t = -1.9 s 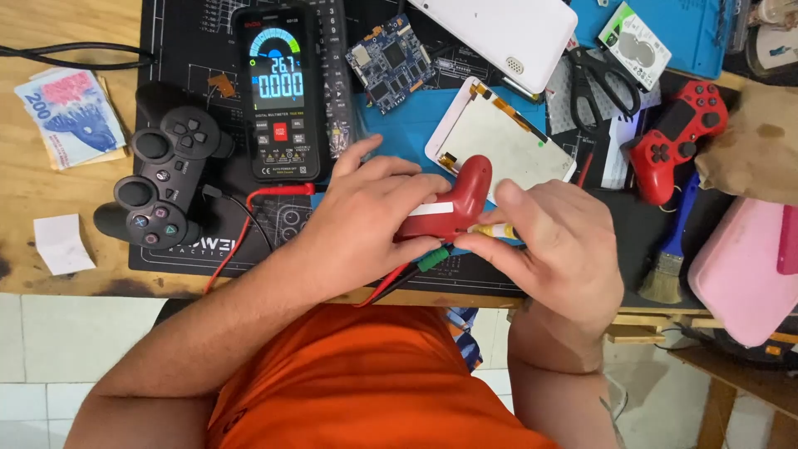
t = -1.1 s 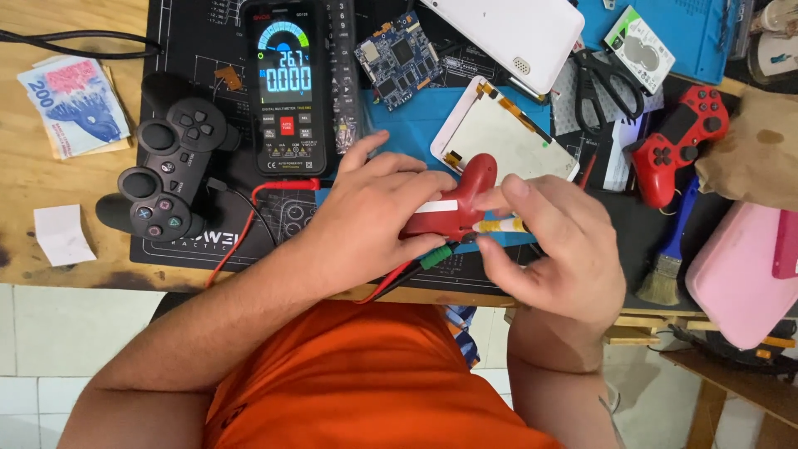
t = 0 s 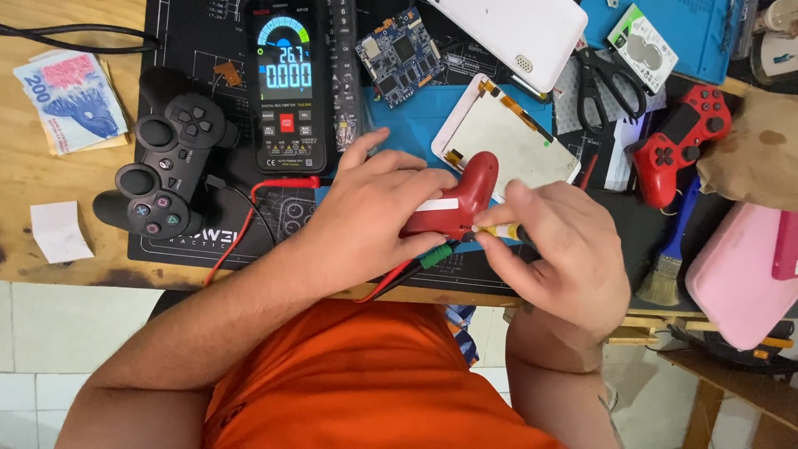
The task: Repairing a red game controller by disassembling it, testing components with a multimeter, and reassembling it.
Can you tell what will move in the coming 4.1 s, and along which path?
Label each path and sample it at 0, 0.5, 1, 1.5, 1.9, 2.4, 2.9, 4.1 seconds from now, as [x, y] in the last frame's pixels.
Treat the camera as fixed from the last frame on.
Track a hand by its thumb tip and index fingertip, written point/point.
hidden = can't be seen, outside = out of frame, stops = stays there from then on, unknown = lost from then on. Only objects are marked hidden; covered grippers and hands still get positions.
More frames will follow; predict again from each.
red game controller with white label: [446, 207] [447, 206] [428, 212] stops
yellow and white screwdriver: [501, 231] [560, 219] [528, 165] [497, 163] [504, 158] [589, 131] [600, 111] [587, 124]
remote control in plastic wrap: [344, 69] [344, 69] [344, 69] [329, 13] [323, 22] [331, 18] stops
left hand: [443, 240]/[451, 188] [443, 241]/[452, 191] [362, 153]/[406, 111] [372, 155]/[356, 140] [325, 131]/[336, 134] [362, 152]/[358, 128] [428, 194]/[413, 145] [365, 136]/[361, 75]
right hand: [484, 227]/[511, 187] [511, 211]/[584, 169] [505, 163]/[514, 146] [473, 160]/[477, 158] [486, 153]/[486, 159] [582, 114]/[610, 117] [590, 100]/[599, 86] [578, 108]/[612, 89]

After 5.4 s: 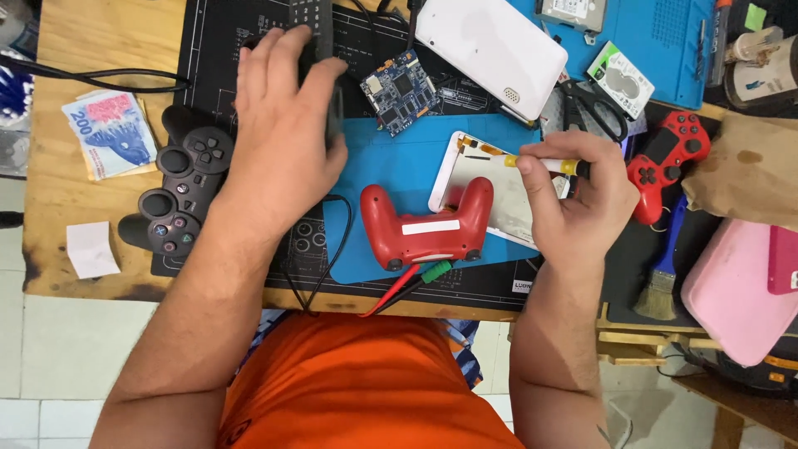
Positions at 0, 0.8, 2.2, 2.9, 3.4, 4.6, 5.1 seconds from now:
yellow and white screwdriver: [539, 163] [541, 166] [606, 148] [644, 155] [674, 161] [533, 158] [537, 155]
white tablet screen panel: [501, 190] [501, 190] [510, 192] [520, 192] [540, 131] [512, 63] [512, 63]
blue circuit board: [400, 92] [402, 87] [375, 56] stops
black digital multimeter: [256, 56] [280, 112] stops
left hand: [324, 133]/[340, 67] [400, 127]/[377, 62] [413, 203]/[476, 129] [429, 214]/[505, 122] [444, 143]/[530, 76] [442, 110]/[452, 79] [451, 132]/[447, 137]
right hand: [526, 152]/[549, 147] [530, 154]/[554, 146] [607, 137]/[634, 121] [655, 142]/[689, 139] [693, 155]/[732, 157] [526, 152]/[537, 133] [530, 145]/[542, 130]

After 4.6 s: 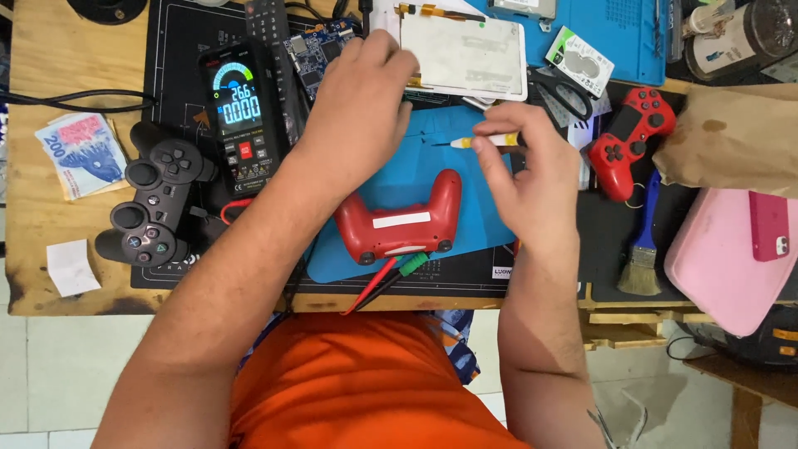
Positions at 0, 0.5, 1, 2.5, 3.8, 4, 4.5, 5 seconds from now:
red game controller with white label: [400, 224] [400, 224] [400, 224] [400, 224] [400, 224] [400, 224] [416, 220] [418, 219]
yellow and white screwdriver: [486, 141] [491, 139] [495, 139] [540, 179] [536, 174] [535, 165] [521, 158] [510, 160]
tiny black screw: hidden hidden hidden [431, 170] [444, 177] stops
left hand: [403, 105]/[408, 74] [416, 127]/[414, 132] [425, 128]/[416, 136] [417, 161]/[390, 164] [430, 179]/[437, 165] [442, 206]/[438, 149] [440, 236]/[428, 171] [439, 238]/[423, 187]
right hand: [480, 136]/[487, 117] [484, 130]/[492, 114] [493, 132]/[500, 115] [560, 178]/[601, 173] [526, 168]/[592, 137] [527, 155]/[584, 125] [512, 148]/[555, 116] [496, 151]/[533, 120]

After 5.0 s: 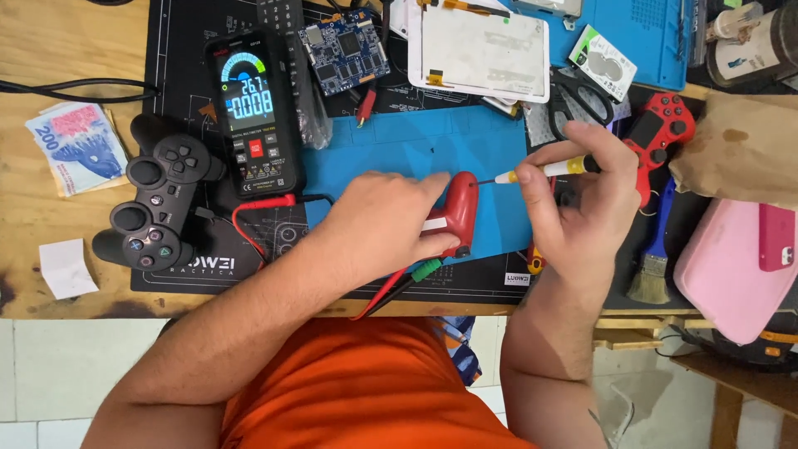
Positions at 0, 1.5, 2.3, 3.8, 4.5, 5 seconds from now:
red game controller with white label: [436, 226] [437, 228] [438, 227] [420, 236] stops
yellow and white screwdriver: [542, 171] [526, 169] [517, 179] [508, 140] [494, 142] [508, 147]
left hand: [456, 245]/[440, 192] [455, 248]/[436, 200] [456, 248]/[440, 199] [407, 177]/[413, 152] [406, 177]/[409, 151] [415, 181]/[412, 147]
right hand: [527, 161]/[571, 131] [509, 169]/[581, 113] [480, 183]/[559, 124] [506, 136]/[535, 133] [489, 139]/[515, 136] [506, 146]/[546, 147]

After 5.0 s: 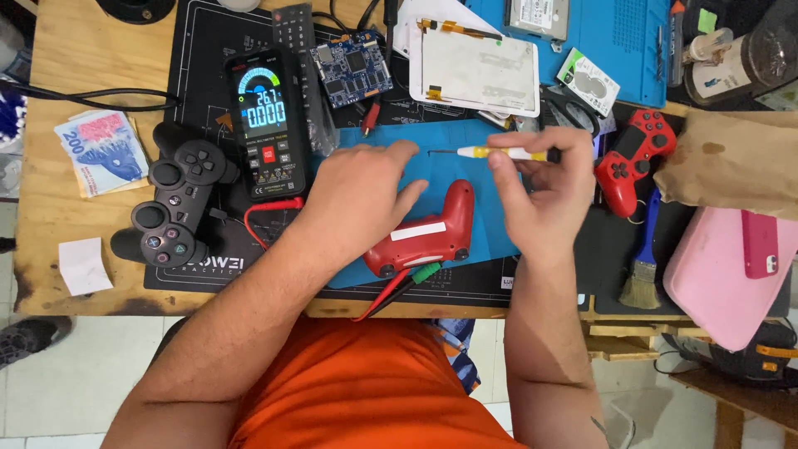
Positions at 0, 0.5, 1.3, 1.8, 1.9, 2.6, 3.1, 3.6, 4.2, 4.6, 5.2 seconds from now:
yellow and white screwdriver: [501, 152] [513, 167] [520, 185] [544, 188] [543, 174] [541, 163] [566, 154] [544, 179] [534, 183] [533, 183] [550, 189]
tiny black screw: [430, 152] [420, 161] hidden hidden hidden hidden hidden [449, 179] [441, 183] [442, 182] [456, 193]
left hand: [416, 184]/[413, 154] [419, 167]/[422, 156] [430, 183]/[439, 159] [405, 185]/[428, 163] [419, 189]/[423, 172] [423, 190]/[430, 176] [441, 198]/[438, 186] [450, 186]/[451, 185] [446, 184]/[430, 192] [444, 185]/[430, 190] [427, 195]/[453, 140]
right hand: [500, 151]/[536, 152] [511, 164]/[554, 171] [504, 187]/[570, 154] [533, 177]/[582, 156] [535, 163]/[582, 140] [531, 163]/[549, 125] [563, 139]/[611, 129] [545, 173]/[599, 172] [532, 176]/[587, 174] [529, 181]/[585, 171] [545, 181]/[623, 145]

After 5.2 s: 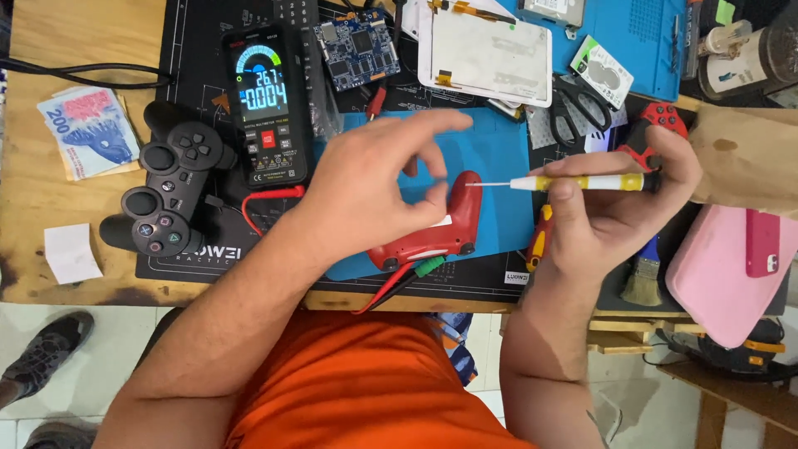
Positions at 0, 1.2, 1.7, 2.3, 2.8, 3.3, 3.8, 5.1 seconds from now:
yellow and white screwdriver: [567, 183] [447, 242] [431, 274] [426, 259] [426, 263] [429, 260] [436, 267] [435, 263]
left hand: [435, 186]/[466, 128] [368, 253]/[385, 198] [366, 237]/[377, 233] [377, 242]/[384, 227] [375, 240]/[381, 232] [374, 242]/[380, 229] [376, 240]/[377, 233] [377, 233]/[382, 227]
right hand: [563, 174]/[650, 138] [422, 257]/[439, 212] [413, 278]/[432, 253] [422, 265]/[436, 255] [438, 275]/[437, 271] [425, 273]/[438, 266] [423, 267]/[441, 267] [427, 265]/[437, 245]

